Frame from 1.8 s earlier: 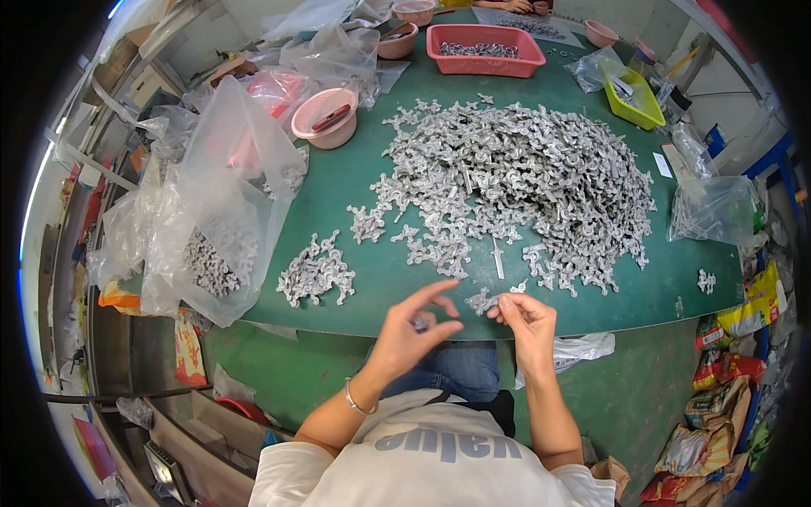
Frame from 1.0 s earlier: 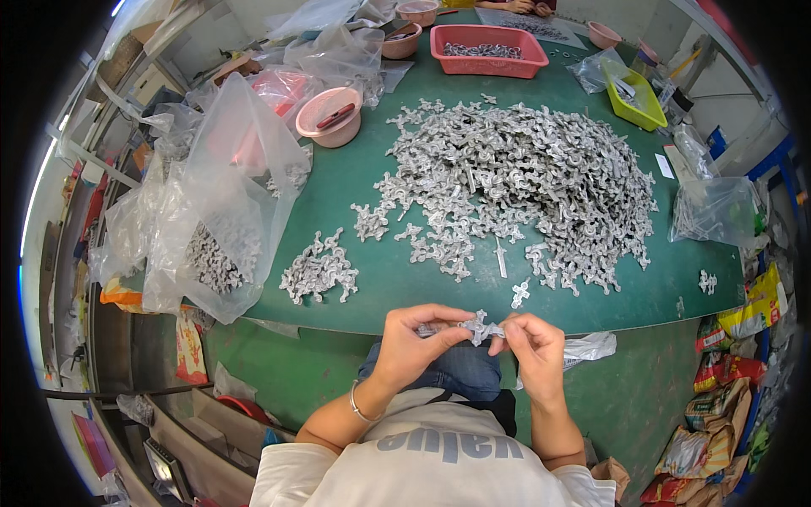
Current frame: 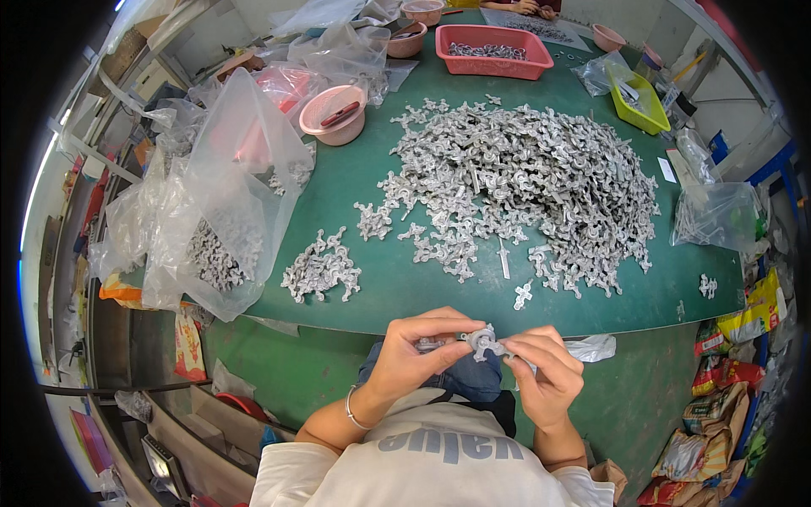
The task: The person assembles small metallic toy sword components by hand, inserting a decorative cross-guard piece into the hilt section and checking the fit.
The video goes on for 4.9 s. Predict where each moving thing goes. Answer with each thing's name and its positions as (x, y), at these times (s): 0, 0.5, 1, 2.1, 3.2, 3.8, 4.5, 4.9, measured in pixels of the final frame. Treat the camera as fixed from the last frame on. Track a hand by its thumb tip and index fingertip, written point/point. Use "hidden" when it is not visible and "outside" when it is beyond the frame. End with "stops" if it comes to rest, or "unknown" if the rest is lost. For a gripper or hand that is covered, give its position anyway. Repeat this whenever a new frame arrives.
silver metal cross-shaped piece: (483, 341) (373, 273) hidden hidden hidden hidden hidden hidden
silver metal cross-shaped piece: hidden hidden hidden hidden (474, 315) (476, 319) (480, 332) (480, 332)
small gray metal parts: (427, 343) (397, 317) (377, 299) hidden (422, 333) stops
left hand: (468, 349)/(478, 324) (366, 280)/(365, 267) (398, 288)/(398, 273) (331, 274)/(329, 267) (460, 327)/(461, 313) (462, 333)/(460, 321) (462, 335)/(470, 325) (463, 333)/(470, 324)
right hand: (505, 356)/(509, 342) (495, 297)/(494, 281) (489, 279)/(493, 276) (482, 281)/(491, 268) (486, 327)/(484, 312) (483, 348)/(493, 329) (504, 336)/(501, 328) (502, 339)/(503, 332)

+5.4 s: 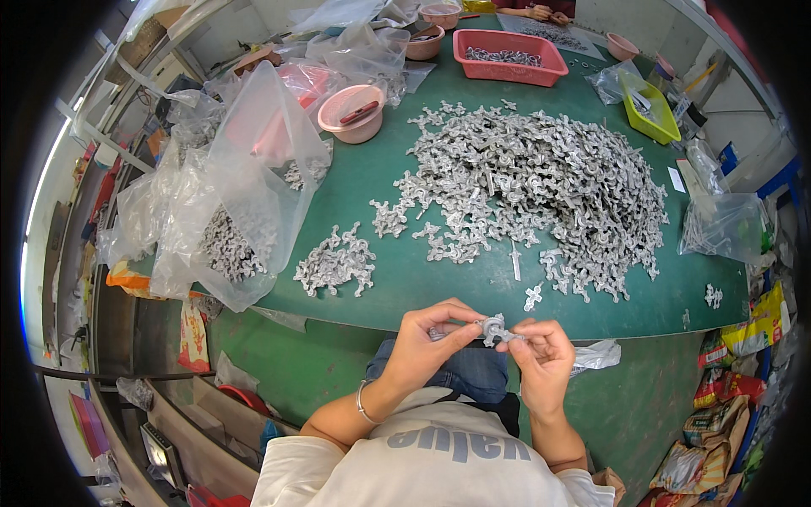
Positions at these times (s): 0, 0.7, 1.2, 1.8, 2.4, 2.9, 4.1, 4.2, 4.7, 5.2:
silver metal cross-shaped piece: (494, 330) (529, 349) (533, 352) (528, 344) (523, 342) (513, 331) (507, 312) (504, 308) (492, 300) (490, 303)
small gray metal parts: (437, 333) (469, 336) (475, 335) (472, 334) hidden hidden hidden hidden hidden hidden
left hand: (476, 330)/(484, 323) (514, 333)/(527, 335) (519, 334)/(532, 333) (512, 331)/(527, 327) (503, 326)/(525, 326) (498, 314)/(519, 317) (492, 307)/(497, 306) (492, 305)/(495, 303) (474, 306)/(473, 294) (487, 309)/(483, 301)
right hand: (513, 340)/(518, 330) (522, 377)/(544, 365) (526, 377)/(548, 367) (534, 365)/(540, 361) (518, 365)/(537, 356) (527, 349)/(518, 347) (513, 331)/(515, 310) (521, 323)/(522, 304) (518, 307)/(520, 295) (501, 310)/(504, 305)

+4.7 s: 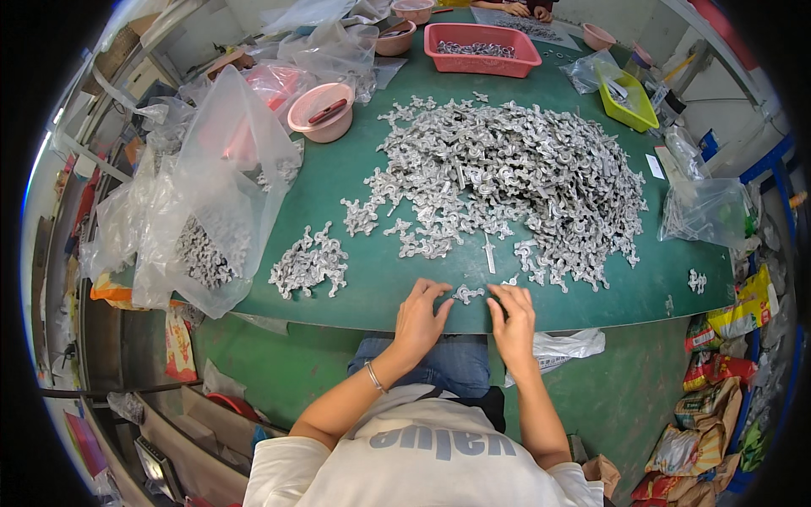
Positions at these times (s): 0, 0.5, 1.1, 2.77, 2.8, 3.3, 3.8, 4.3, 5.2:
silver metal cross-shaped piece: (468, 294) (466, 297) (464, 305) (478, 316) (478, 317) (472, 323) (662, 275) stops
small gray metal parts: hidden hidden hidden (445, 325) (445, 325) hidden hidden hidden (429, 329)
left hand: (449, 301)/(448, 289) (463, 304)/(458, 295) (461, 309)/(461, 299) (471, 322)/(475, 312) (471, 322)/(474, 314) (463, 311)/(473, 322) (464, 318)/(470, 314) (460, 322)/(468, 318) (443, 311)/(452, 303)
right hand: (494, 300)/(495, 288) (477, 304)/(480, 298) (475, 311)/(476, 317) (497, 312)/(486, 331) (496, 313)/(485, 332) (489, 319)/(478, 340) (669, 283)/(656, 283) (640, 309)/(634, 318) (665, 281)/(668, 285)

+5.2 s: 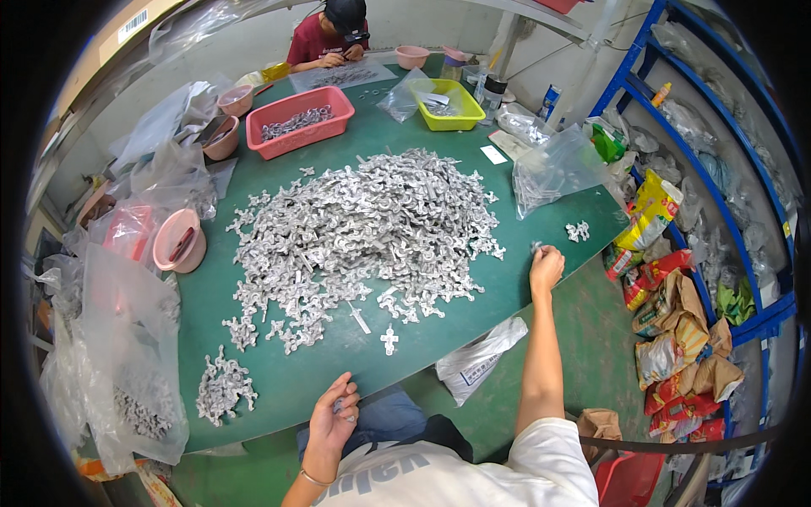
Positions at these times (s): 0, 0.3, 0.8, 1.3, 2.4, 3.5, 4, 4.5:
silver metal cross-shaped piece: (537, 247) (453, 291) (367, 381) (367, 384) (523, 257) stops
small gray metal parts: (338, 404) (347, 404) (342, 396) (344, 398) hidden (318, 405) (321, 410) (325, 412)
left hand: (341, 385)/(346, 374) (352, 383)/(359, 372) (366, 378)/(372, 377) (362, 377)/(375, 377) (355, 396)/(364, 389) (347, 394)/(339, 373) (352, 402)/(344, 382) (355, 402)/(347, 382)
right hand: (540, 249)/(545, 250) (467, 292)/(467, 288) (395, 375)/(386, 363) (396, 378)/(393, 367) (358, 344)/(358, 330) (366, 386)/(361, 373) (374, 390)/(372, 377) (378, 392)/(377, 378)

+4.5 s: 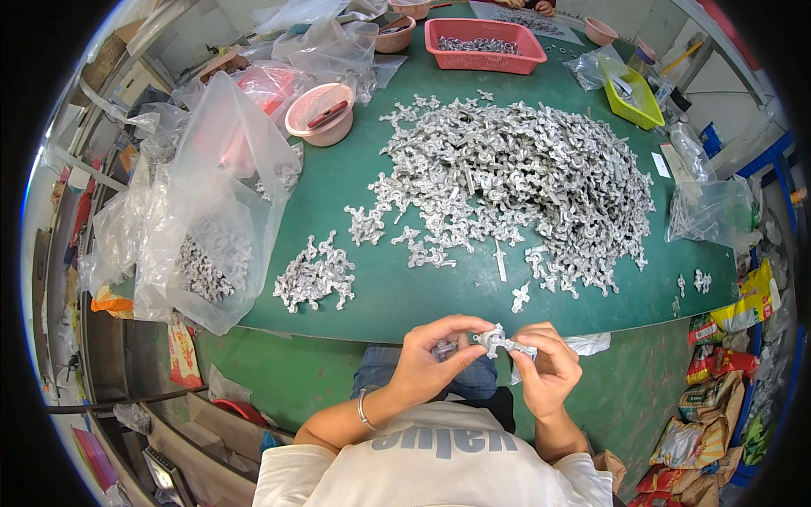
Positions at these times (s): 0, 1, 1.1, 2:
silver metal cross-shaped piece: (494, 340) (500, 343) (500, 343) (505, 357)
left hand: (481, 351)/(485, 327) (480, 337)/(486, 346) (480, 339)/(486, 347) (482, 349)/(492, 348)
right hand: (509, 351)/(519, 337) (530, 346)/(522, 352) (532, 348)/(522, 352) (530, 366)/(525, 358)

